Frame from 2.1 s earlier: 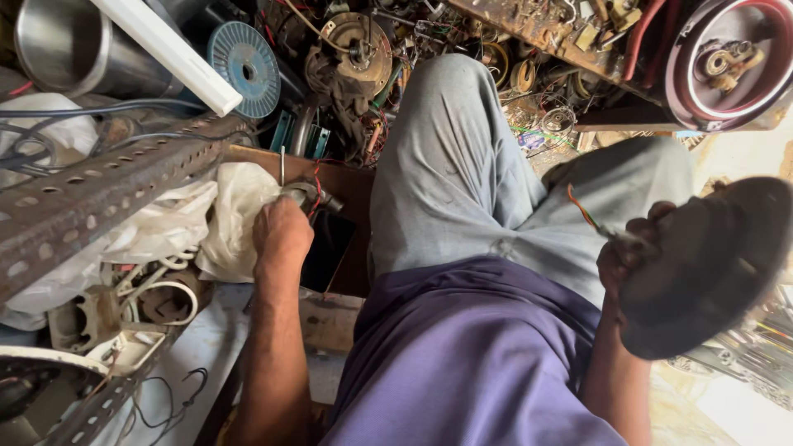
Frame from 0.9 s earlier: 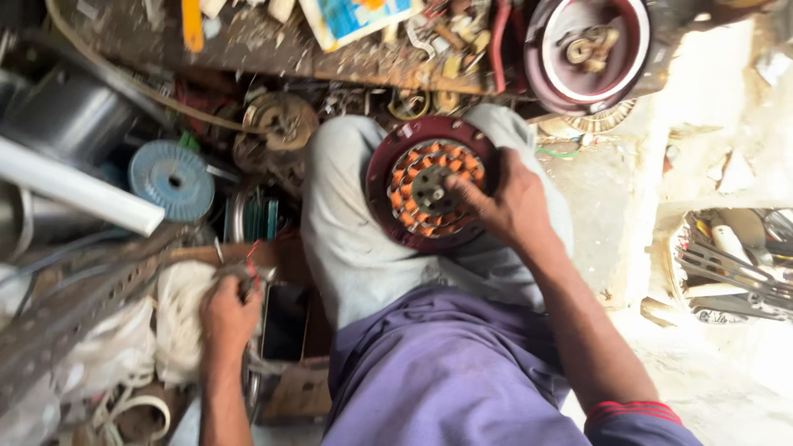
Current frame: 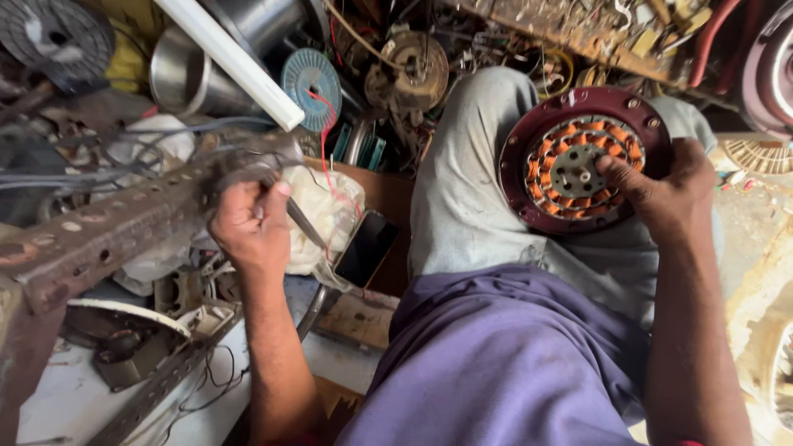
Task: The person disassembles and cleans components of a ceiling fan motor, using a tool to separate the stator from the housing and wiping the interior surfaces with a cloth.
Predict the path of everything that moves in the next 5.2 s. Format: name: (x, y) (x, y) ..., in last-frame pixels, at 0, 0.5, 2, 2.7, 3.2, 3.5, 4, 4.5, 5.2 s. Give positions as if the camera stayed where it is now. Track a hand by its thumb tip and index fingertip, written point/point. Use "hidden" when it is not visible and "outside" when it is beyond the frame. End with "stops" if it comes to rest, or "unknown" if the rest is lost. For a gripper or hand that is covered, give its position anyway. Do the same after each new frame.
maroon fan motor cover: (585, 160) (589, 159) (555, 155) (567, 157) (597, 151) (595, 144) (579, 147) (580, 155) (581, 147)
copper-wound stator with shaft: (582, 168) (590, 162) (578, 156) (577, 156) (586, 153) (583, 145) (571, 147) (575, 153) (710, 143)
claw hammer with metal handle: (280, 198) (149, 252) (479, 200) (330, 223) (407, 219) (408, 215) (417, 216) (415, 233) (347, 217)
left hand: (284, 186)/(272, 180) (200, 256)/(212, 225) (556, 179)/(605, 137) (375, 184)/(374, 155) (465, 198)/(490, 165) (473, 194)/(492, 156) (476, 199)/(492, 163) (473, 203)/(492, 162) (385, 178)/(386, 153)
right hand: (606, 164)/(637, 149) (611, 157)/(659, 124) (555, 199)/(634, 110) (551, 210)/(553, 112) (554, 203)/(568, 98) (553, 206)/(563, 99) (549, 203)/(554, 106) (561, 220)/(542, 108) (671, 209)/(687, 72)

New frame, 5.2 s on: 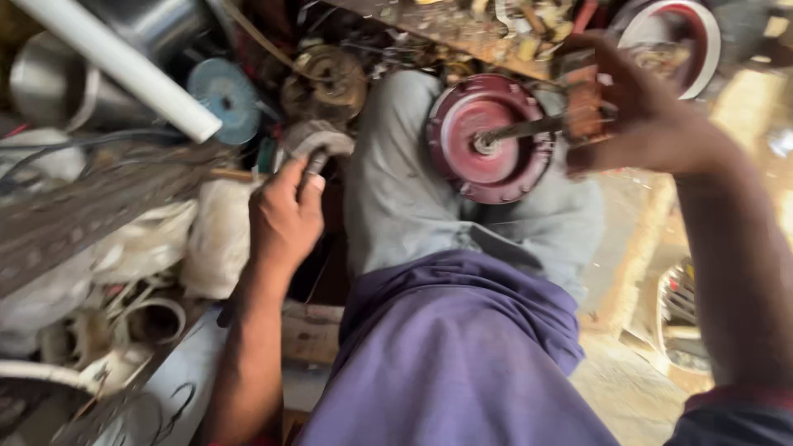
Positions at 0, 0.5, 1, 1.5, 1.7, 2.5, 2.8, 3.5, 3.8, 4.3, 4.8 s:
copper-wound stator with shaft: (585, 109) (566, 194) (603, 215) (594, 229) (591, 213) (600, 211) (600, 203) (597, 198) (592, 185) (592, 193) (579, 225)
claw hammer with metal handle: (279, 217) (227, 246) (243, 247) stops
yellow hacksaw blade: hidden hidden hidden outside outside (478, 193) (595, 202) (558, 221) (655, 197) (573, 184) (595, 156)
left hand: (314, 173)/(311, 148) (254, 205)/(240, 208) (275, 154)/(261, 147) outside outside (442, 262)/(445, 233) (495, 256)/(535, 231) (482, 260)/(524, 222) (481, 249)/(522, 217) (483, 251)/(527, 203) (479, 258)/(516, 220)
right hand: (565, 168)/(559, 52) (633, 211)/(584, 149) (672, 233)/(609, 170) (663, 241)/(603, 179) (657, 225)/(602, 163) (626, 224)/(631, 159) (624, 241)/(635, 150) (625, 215)/(634, 144) (627, 209)/(630, 143) (627, 196)/(629, 139) (649, 215)/(595, 156)

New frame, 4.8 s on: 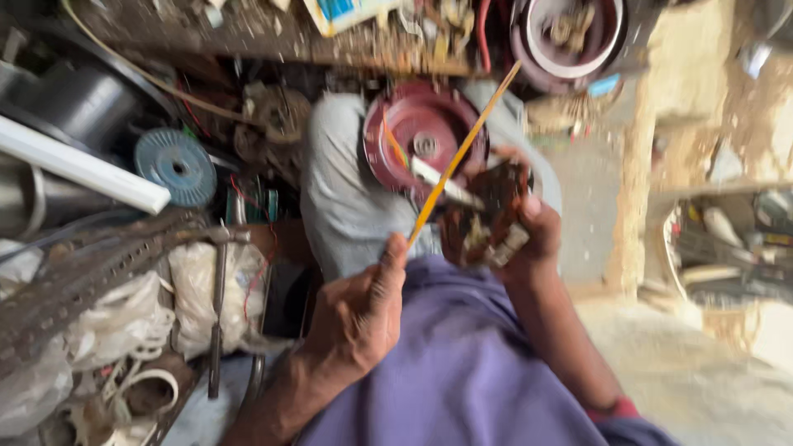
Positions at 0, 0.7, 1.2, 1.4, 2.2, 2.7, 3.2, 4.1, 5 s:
copper-wound stator with shaft: (488, 216) (491, 201) (492, 186) (496, 191) (475, 199) (479, 197) (484, 177) (477, 209) (499, 206)
yellow hacksaw blade: (461, 155) (508, 162) (469, 213) (475, 187) (468, 183) (468, 199) (423, 188) (473, 204) (384, 118)
left hand: (399, 272)/(400, 235) (402, 277)/(429, 241) (400, 272)/(418, 242) (400, 277)/(394, 254) (393, 268)/(425, 229) (403, 267)/(421, 229) (388, 264)/(378, 246) (407, 266)/(431, 235) (359, 267)/(337, 233)
right hand: (539, 192)/(489, 146) (528, 191)/(507, 131) (529, 187)/(514, 129) (538, 181)/(522, 122) (507, 192)/(488, 137) (521, 171)/(492, 132) (527, 177)/(508, 129) (529, 183)/(481, 144) (557, 191)/(492, 142)

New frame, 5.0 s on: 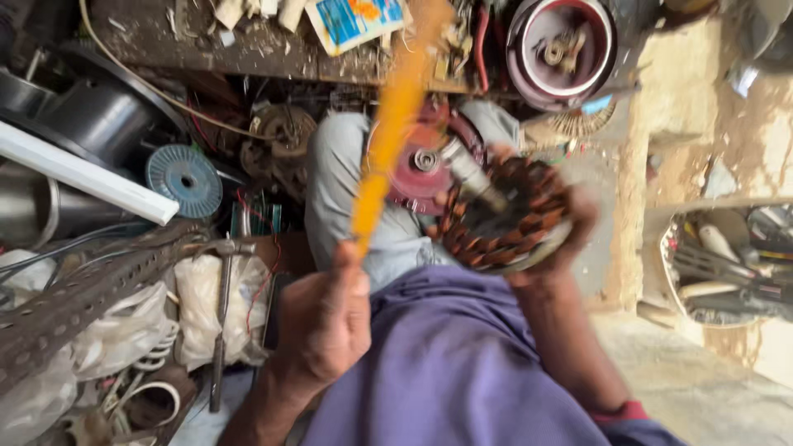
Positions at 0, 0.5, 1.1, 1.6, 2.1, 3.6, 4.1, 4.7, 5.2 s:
copper-wound stator with shaft: (504, 213) (478, 211) (484, 205) (479, 209) (501, 199) (480, 197) (486, 206) (527, 214) (528, 157)
yellow hacksaw blade: (394, 124) (469, 196) (476, 183) (476, 199) (424, 112) (557, 127) (296, 98) outside (219, 43)
left hand: (365, 270)/(346, 236) (397, 271)/(428, 234) (425, 262)/(448, 225) (415, 255)/(445, 208) (383, 247)/(371, 212) (415, 248)/(436, 202) (312, 215)/(269, 161) outside (428, 170)/(444, 165)
right hand: (562, 199)/(499, 150) (520, 196)/(487, 149) (519, 184)/(488, 142) (522, 180)/(487, 142) (556, 188)/(516, 135) (501, 187)/(496, 136) (516, 180)/(500, 142) (554, 204)/(540, 159) (519, 169)/(520, 98)

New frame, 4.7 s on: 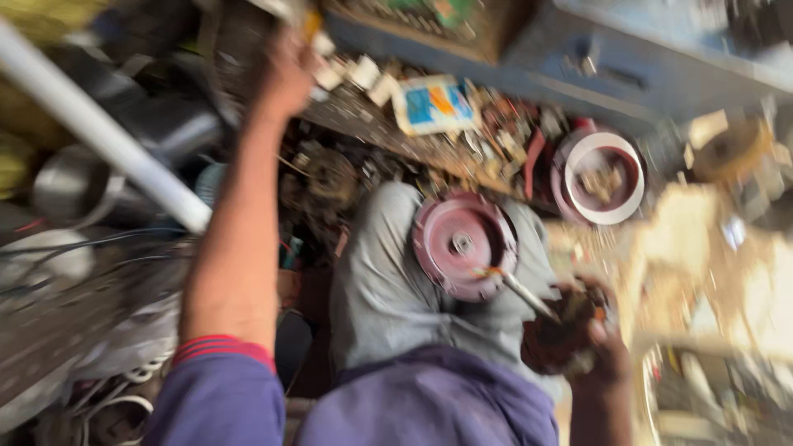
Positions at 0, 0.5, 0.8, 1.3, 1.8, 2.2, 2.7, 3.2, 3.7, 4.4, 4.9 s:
copper-wound stator with shaft: (566, 328) (586, 284) (579, 260) (555, 240) (530, 241) (518, 235) (482, 239) (463, 245) (460, 231) (470, 233) (468, 231)
claw hammer with metal handle: (232, 352) (232, 352) (232, 352) (232, 352) (232, 352) (232, 352) (232, 352) (232, 352) (231, 339) (229, 321) (356, 275)
yellow hacksaw blade: (311, 25) (325, 121) stops
left hand: (312, 50)/(294, 25) (479, 265)/(493, 261) (484, 246)/(490, 239) (477, 238)/(485, 232) (462, 232)/(477, 232) (442, 197)/(448, 181) (447, 191)/(452, 193) (445, 185)/(453, 185) (306, 239)/(302, 221) (243, 309)/(230, 298) (402, 258)/(408, 227)
right hand: (599, 328)/(583, 276) (581, 296)/(582, 225) (563, 265)/(576, 205) (531, 243)/(545, 190) (499, 253)/(522, 190) (484, 253)/(505, 194) (467, 279)/(456, 199) (465, 294)/(445, 203) (451, 276)/(456, 187) (475, 279)/(476, 200) (463, 276)/(480, 194)

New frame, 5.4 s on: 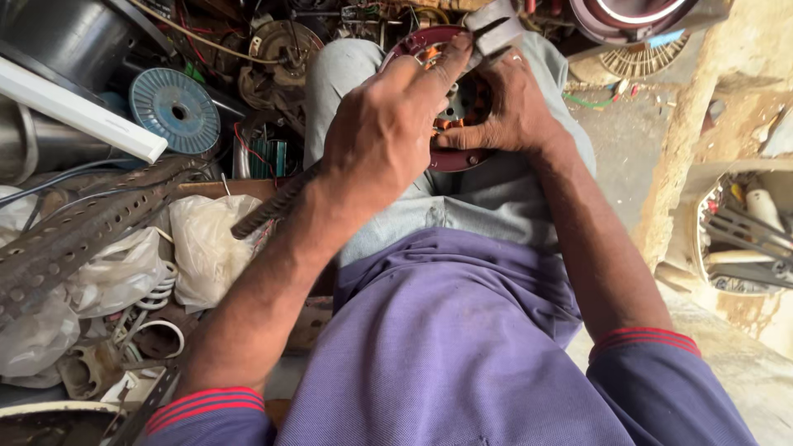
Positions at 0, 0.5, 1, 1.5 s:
claw hammer with metal handle: (372, 134) (356, 144) (324, 152) (214, 247)
left hand: (429, 99)/(450, 46) (414, 103)/(446, 62) (368, 136)/(365, 85) (225, 226)/(213, 204)
right hand: (446, 144)/(456, 68) (446, 148)/(455, 67) (447, 148)/(464, 39) (439, 152)/(450, 31)

